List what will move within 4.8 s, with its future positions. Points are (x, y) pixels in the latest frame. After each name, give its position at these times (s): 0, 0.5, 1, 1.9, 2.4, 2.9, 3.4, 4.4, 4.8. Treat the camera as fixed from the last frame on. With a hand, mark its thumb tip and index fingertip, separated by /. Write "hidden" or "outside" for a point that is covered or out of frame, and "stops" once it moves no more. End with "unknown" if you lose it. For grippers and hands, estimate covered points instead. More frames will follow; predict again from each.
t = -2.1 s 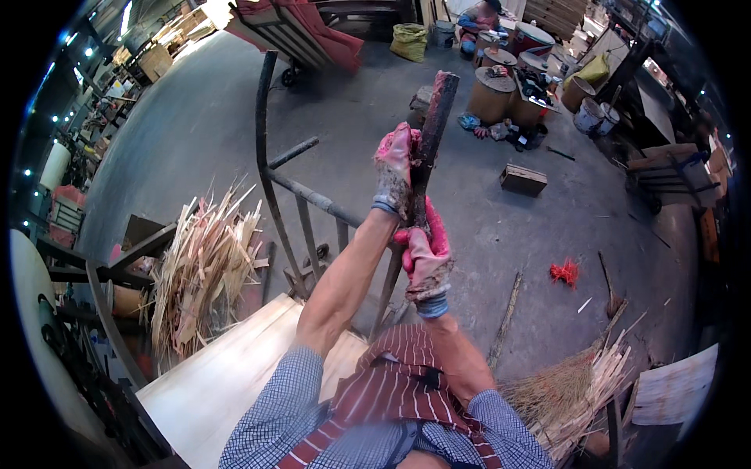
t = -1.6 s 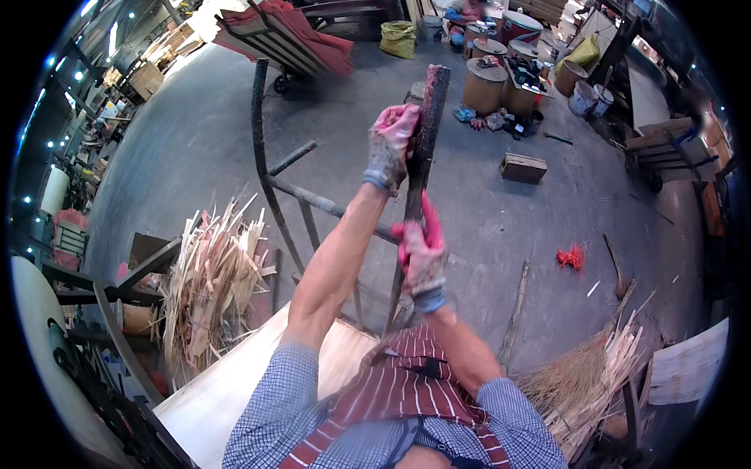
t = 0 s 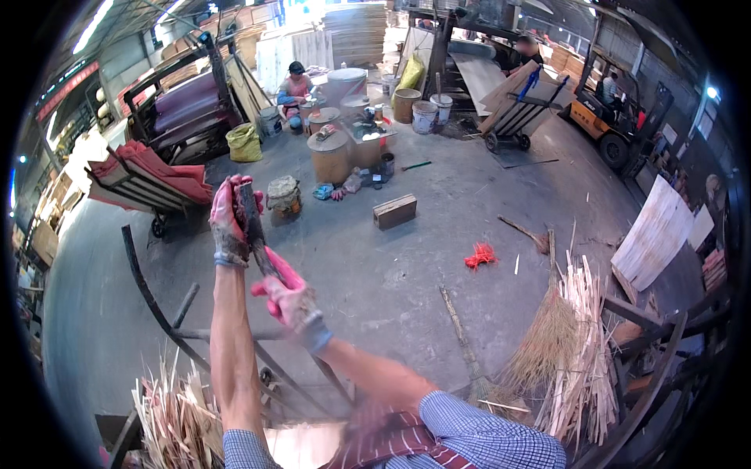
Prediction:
flat-bladed hand scraper: (258, 250) (272, 266) (268, 233) (298, 253) (308, 280) (271, 233) (268, 230) (264, 304) (272, 321)
left hand: (230, 182)/(244, 175) (232, 173)/(246, 176) (228, 163)/(248, 170) (245, 176)/(241, 166) (229, 177)/(234, 176) (233, 195)/(245, 192) (227, 180)/(242, 175) (192, 244)/(199, 240) (182, 251)/(187, 247)
right hand: (275, 276)/(277, 251) (276, 274)/(277, 243) (272, 245)/(272, 217) (309, 273)/(304, 247) (320, 300)/(314, 277) (295, 282)/(290, 262) (290, 258)/(283, 238) (293, 312)/(287, 299) (299, 323)/(289, 315)

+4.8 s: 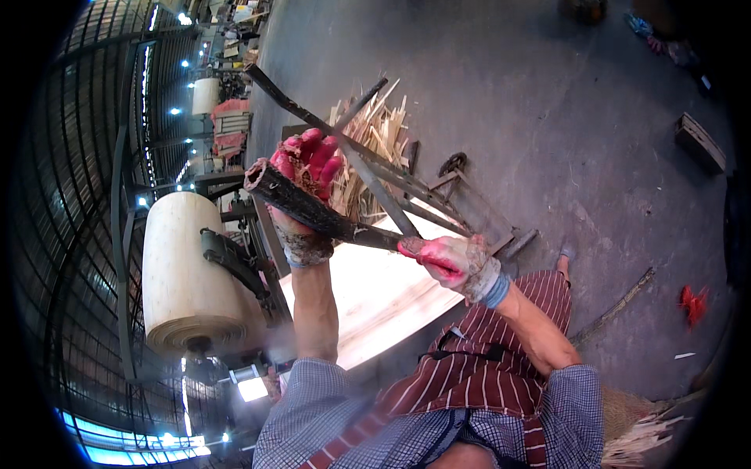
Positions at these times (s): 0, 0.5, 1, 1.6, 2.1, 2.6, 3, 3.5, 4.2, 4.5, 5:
flat-bladed hand scraper: (397, 243) (374, 230) (333, 207) (468, 256) (447, 302) (428, 290) (428, 297) (287, 66) (297, 84) (346, 189) (339, 158)
left hand: (279, 163)/(298, 139) (268, 172)/(300, 146) (268, 180)/(289, 151) (258, 185)/(266, 158) (403, 290)/(416, 264) (395, 248)/(409, 251) (429, 239)/(453, 242) (423, 159)/(439, 144) (419, 113)/(447, 111) (437, 120)/(458, 118) (424, 133)/(443, 126)
right hand: (429, 259)/(418, 250) (402, 236)/(395, 225) (369, 232)/(358, 212) (472, 268)/(463, 245) (479, 328)/(472, 289) (485, 335)/(452, 261) (405, 400)/(356, 319) unknown

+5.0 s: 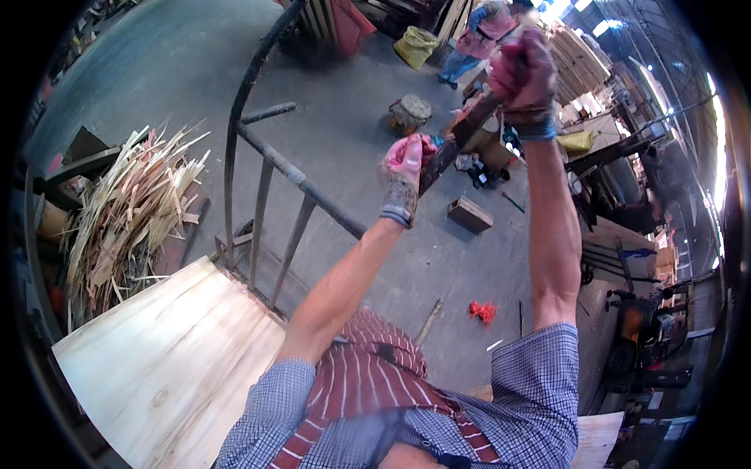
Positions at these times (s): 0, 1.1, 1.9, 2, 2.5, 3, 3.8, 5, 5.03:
flat-bladed hand scraper: (481, 114) (412, 220) (507, 188) (504, 195) (528, 233) (470, 204) (428, 114) (394, 203) (390, 208)
left hand: (414, 136)/(423, 138) (400, 158)/(408, 157) (410, 189)/(400, 172) (396, 183)/(387, 169) (316, 235)/(327, 242) (444, 206)/(442, 211) (406, 108)/(404, 114) (544, 179)/(551, 204) (545, 166)/(555, 189)
right hand: (534, 37)/(514, 52) (420, 151)/(409, 152) (593, 176)/(571, 187) (583, 184)/(567, 189) (568, 220)/(562, 223) (507, 186)/(494, 180) (438, 102)/(420, 114) (386, 173)/(383, 203) (385, 179)/(383, 210)

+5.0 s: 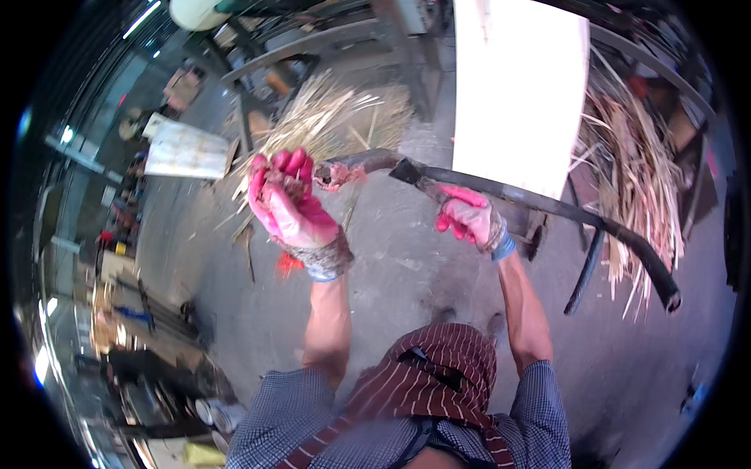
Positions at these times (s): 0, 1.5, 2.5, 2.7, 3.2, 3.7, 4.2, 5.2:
flat-bladed hand scraper: (428, 186) (392, 184) (361, 182) (386, 177) (368, 170) (382, 196) (406, 195) (383, 174)
clump of pinkish-brown glue scraps: (285, 185) hidden (310, 184) (293, 193) (279, 191) (288, 192) (295, 193) (321, 156)
left hand: (268, 192)/(262, 167) (298, 170)/(310, 163) (298, 172)/(308, 162) (308, 156)/(304, 156) (291, 160)/(298, 155) (288, 169)/(298, 164) (258, 186)/(278, 176) (283, 141)/(319, 122)
right hand: (446, 211)/(434, 195) (424, 178)/(403, 179) (402, 167)/(379, 173) (428, 166)/(407, 170) (411, 171)/(385, 175) (405, 205)/(388, 189) (428, 209)/(414, 193) (478, 184)/(447, 150)

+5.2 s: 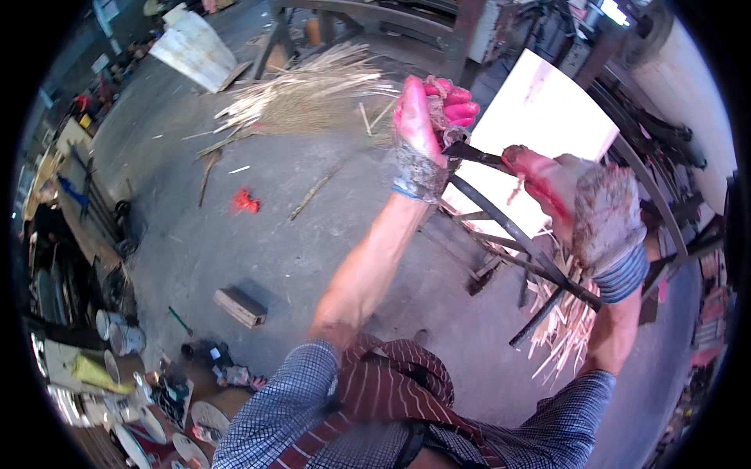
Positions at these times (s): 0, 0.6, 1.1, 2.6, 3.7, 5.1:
flat-bladed hand scraper: (493, 162) (482, 189) (525, 171) (524, 142) (506, 189) (587, 351)
clump of pinkish-brown glue scraps: (438, 114) (456, 120) (463, 133) (443, 166) (472, 190) (522, 304)
left hand: (418, 80)/(454, 89) (431, 83)/(465, 101) (439, 103)/(467, 108) (469, 160)/(468, 142) (478, 169)/(491, 176) (543, 291)/(536, 302)
right hand: (558, 209)/(554, 175) (480, 217)/(498, 198) (543, 206)/(550, 184) (555, 166)/(527, 156) (520, 211)/(524, 191) (579, 361)/(586, 352)

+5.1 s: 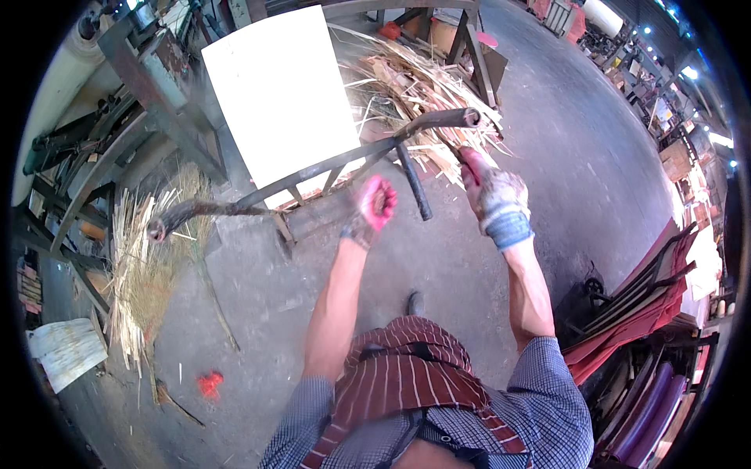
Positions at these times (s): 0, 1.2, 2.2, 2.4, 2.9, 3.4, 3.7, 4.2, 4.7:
flat-bladed hand scraper: (460, 156) (529, 196) (545, 164) (537, 154) (542, 141) (585, 183) (611, 225) (645, 270) (656, 296)
clump of pinkish-brown glue scraps: (380, 202) (487, 182) hidden hidden hidden hidden hidden hidden hidden
left hand: (378, 175)/(386, 186) (484, 167)/(493, 179) (424, 120)/(427, 123) (399, 103)/(401, 110) (441, 114)/(440, 116) (558, 140)/(557, 142) (574, 162)/(574, 160) (624, 208)/(624, 211) (673, 252)/(668, 254)
right hand: (465, 169)/(460, 157) (538, 204)/(532, 203) (551, 167)/(546, 170) (545, 157)/(540, 161) (544, 143)/(540, 147) (585, 186)/(582, 190) (610, 225)/(607, 230) (644, 265)/(640, 276) (654, 291)/(651, 302)

